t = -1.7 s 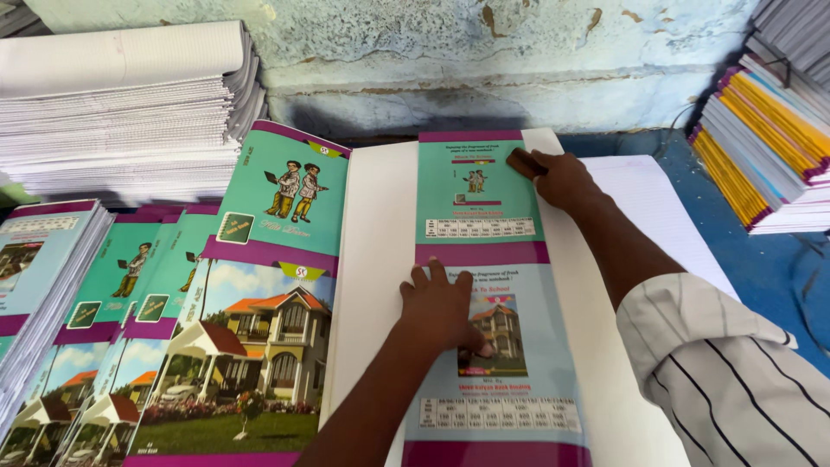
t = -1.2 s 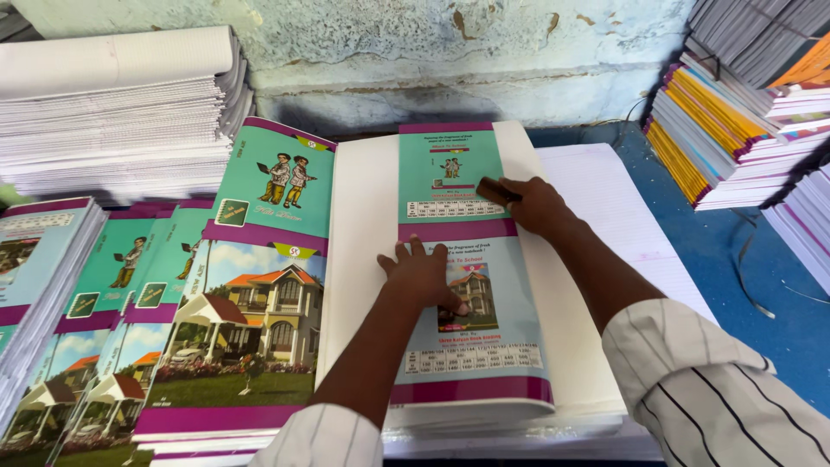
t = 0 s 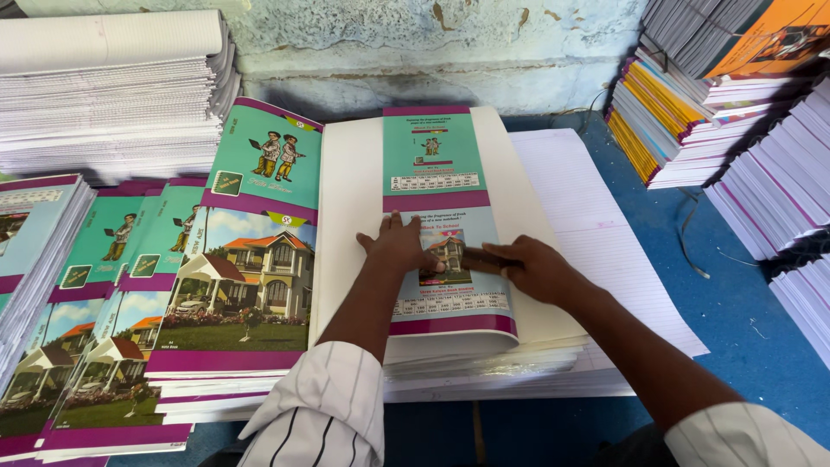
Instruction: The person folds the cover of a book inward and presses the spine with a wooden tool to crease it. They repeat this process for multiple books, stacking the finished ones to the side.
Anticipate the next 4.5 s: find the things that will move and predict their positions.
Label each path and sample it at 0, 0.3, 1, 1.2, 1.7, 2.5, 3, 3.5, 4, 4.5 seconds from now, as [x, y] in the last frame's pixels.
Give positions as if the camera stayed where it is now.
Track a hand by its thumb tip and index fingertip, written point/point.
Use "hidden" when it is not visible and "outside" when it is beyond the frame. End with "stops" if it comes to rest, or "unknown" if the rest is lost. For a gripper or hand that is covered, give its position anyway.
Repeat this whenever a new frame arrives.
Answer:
brown wooden creasing tool: [488, 262] [490, 275] [502, 326] [506, 331] [514, 295] [590, 276] hidden hidden hidden hidden
teal and purple book cover with white inside: [440, 213] [440, 212] [441, 216] [441, 215] [443, 216] [438, 216] [440, 217] [417, 219] [376, 204] [312, 199]
left hand: [442, 276]/[415, 217] [443, 278]/[414, 218] [442, 275]/[412, 223] [442, 273]/[411, 229] [443, 272]/[412, 228] [436, 270]/[409, 225] [517, 283]/[468, 237] [478, 276]/[445, 241] [406, 248]/[393, 212] [292, 193]/[282, 195]
right hand: [506, 272]/[485, 245] [511, 287]/[487, 260] [526, 335]/[494, 312] [532, 336]/[498, 316] [539, 306]/[510, 281] [598, 277]/[600, 259] [556, 258]/[560, 259] stops

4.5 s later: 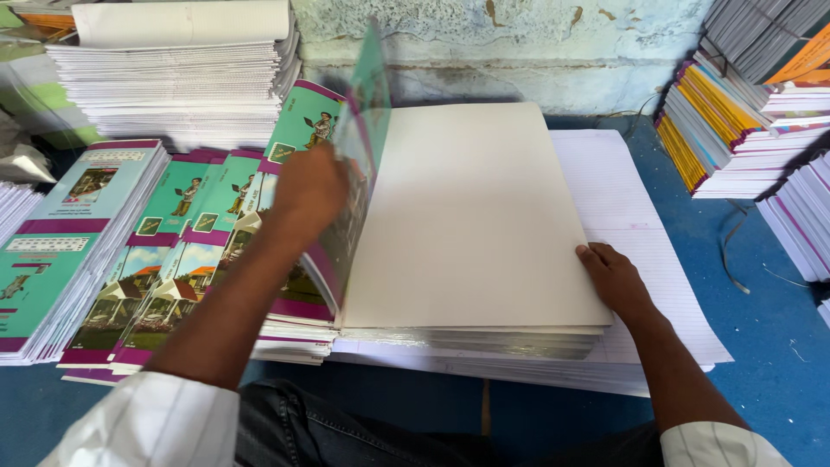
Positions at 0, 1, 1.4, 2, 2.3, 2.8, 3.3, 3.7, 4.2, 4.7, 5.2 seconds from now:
teal and purple book cover with white inside: [357, 169] [297, 187] stops
left hand: [340, 161]/[330, 164] [240, 193]/[237, 177] [243, 218]/[232, 191] [377, 261]/[352, 242] [383, 268]/[355, 251] [382, 267]/[354, 252] [380, 268]/[347, 236] [379, 268]/[345, 237] [370, 259]/[346, 237] [353, 241]/[349, 238] [364, 255]/[352, 238]
right hand: [581, 248]/[583, 253] [580, 248]/[583, 252] [580, 247]/[584, 251] [572, 252]/[582, 245] [561, 259]/[598, 234] [579, 246]/[591, 225] [585, 247]/[597, 220] [584, 252]/[602, 234] [585, 255]/[588, 255] [586, 252]/[586, 255] [573, 261]/[580, 258]

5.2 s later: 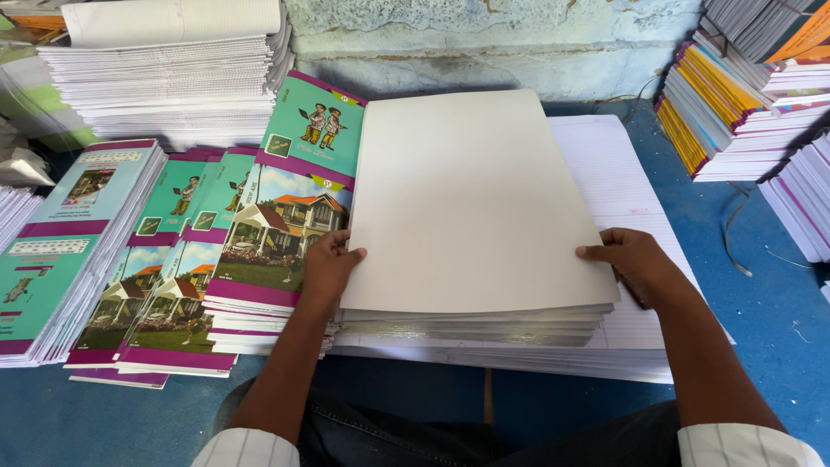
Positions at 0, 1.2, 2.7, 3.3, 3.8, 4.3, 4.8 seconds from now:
teal and purple book cover with white inside: [467, 196] [473, 199] [480, 201] [505, 199] [516, 200] stops
left hand: [365, 250]/[353, 234] [362, 251]/[356, 241] [370, 244]/[363, 239] [400, 253]/[388, 231] [409, 255]/[395, 233] [406, 257]/[395, 236] [411, 258]/[398, 241]
right hand: [577, 252]/[583, 249] [585, 247]/[594, 244] [596, 252]/[592, 232] [648, 225]/[632, 221] [664, 213]/[644, 222] [661, 211]/[635, 205] [635, 203]/[611, 184]

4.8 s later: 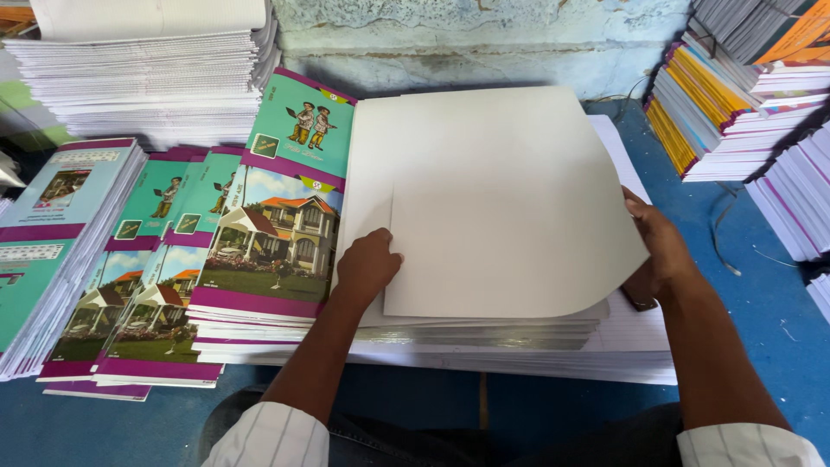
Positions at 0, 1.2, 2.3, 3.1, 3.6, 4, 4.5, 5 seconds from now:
teal and purple book cover with white inside: [508, 201] [494, 168] [448, 164] [454, 171] [449, 177] stops
left hand: [401, 257]/[388, 240] [421, 228]/[419, 225] [414, 209]/[413, 221] [417, 219]/[406, 219] [413, 225]/[393, 217] [412, 226]/[393, 218] [403, 226]/[392, 220] [398, 223]/[392, 220]
right hand: [624, 201]/[600, 182] [476, 225]/[475, 191] [462, 174]/[471, 152] [466, 184]/[484, 154] [457, 190]/[473, 158] [457, 193]/[473, 159] [454, 196]/[469, 162] [452, 199]/[468, 165]

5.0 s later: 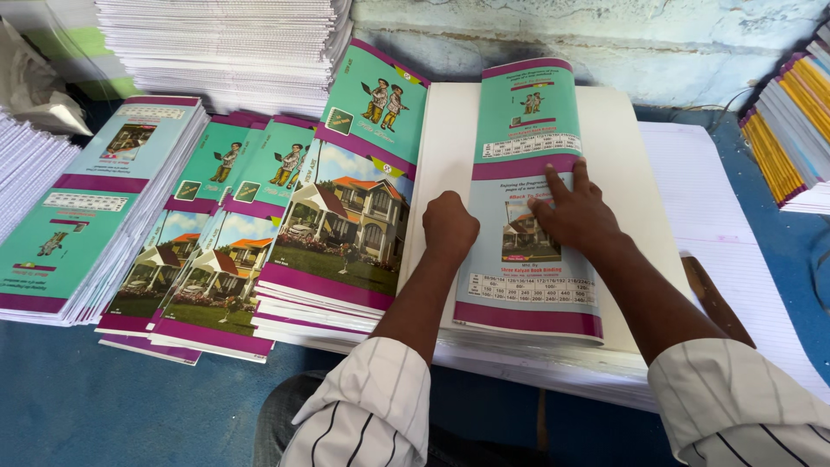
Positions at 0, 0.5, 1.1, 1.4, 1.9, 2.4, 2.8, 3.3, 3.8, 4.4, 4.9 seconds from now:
brown wooden creasing tool: [713, 300] [713, 300] [713, 300] [713, 300] [713, 300] [713, 300] [723, 301] [722, 207] [600, 230] [593, 193] [584, 147]
left hand: [466, 221]/[460, 217] [480, 219]/[478, 209] [505, 236]/[495, 217] [506, 238]/[493, 209] [511, 238]/[499, 215] [519, 253]/[501, 222] [520, 255]/[503, 218] stops
right hand: [530, 202]/[550, 166] [529, 205]/[548, 169] [526, 211]/[543, 179] [528, 214]/[545, 182] [579, 204]/[581, 191] [696, 257]/[704, 253] [694, 303]/[708, 289] [687, 235]/[687, 212] [587, 250]/[567, 228] [601, 227]/[578, 197] [593, 188]/[575, 160]

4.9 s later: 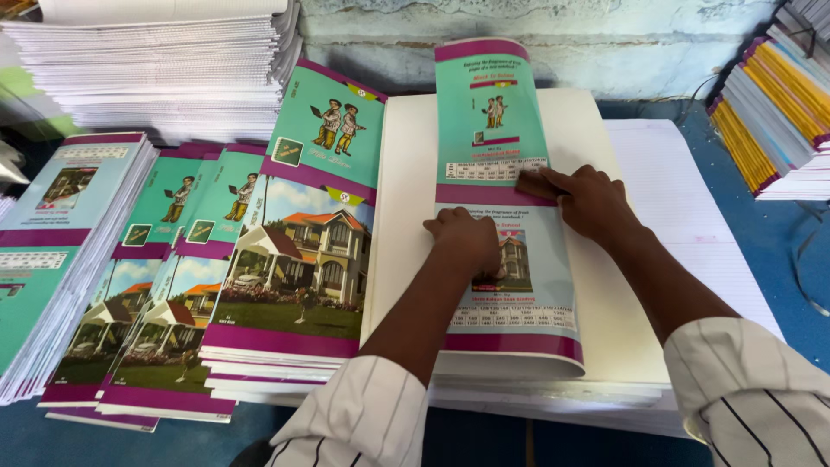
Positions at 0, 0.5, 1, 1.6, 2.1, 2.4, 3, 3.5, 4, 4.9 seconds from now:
brown wooden creasing tool: [541, 185] [536, 125] [534, 82] [533, 59] [531, 59] [538, 72] [556, 128] [580, 182] [610, 242] [654, 364]
left hand: [497, 275]/[478, 235] [501, 276]/[477, 234] [506, 280]/[478, 223] [506, 284]/[478, 223] [503, 286]/[476, 223] [502, 282]/[475, 225] [500, 276]/[475, 221] stops
right hand: [565, 198]/[545, 169] [557, 163]/[547, 136] [557, 133]/[553, 106] [553, 107]/[552, 94] [553, 113]/[547, 91] [552, 132]/[546, 103] [551, 172]/[542, 143] [556, 204]/[542, 174] [559, 237]/[543, 206] [580, 302]/[545, 274]

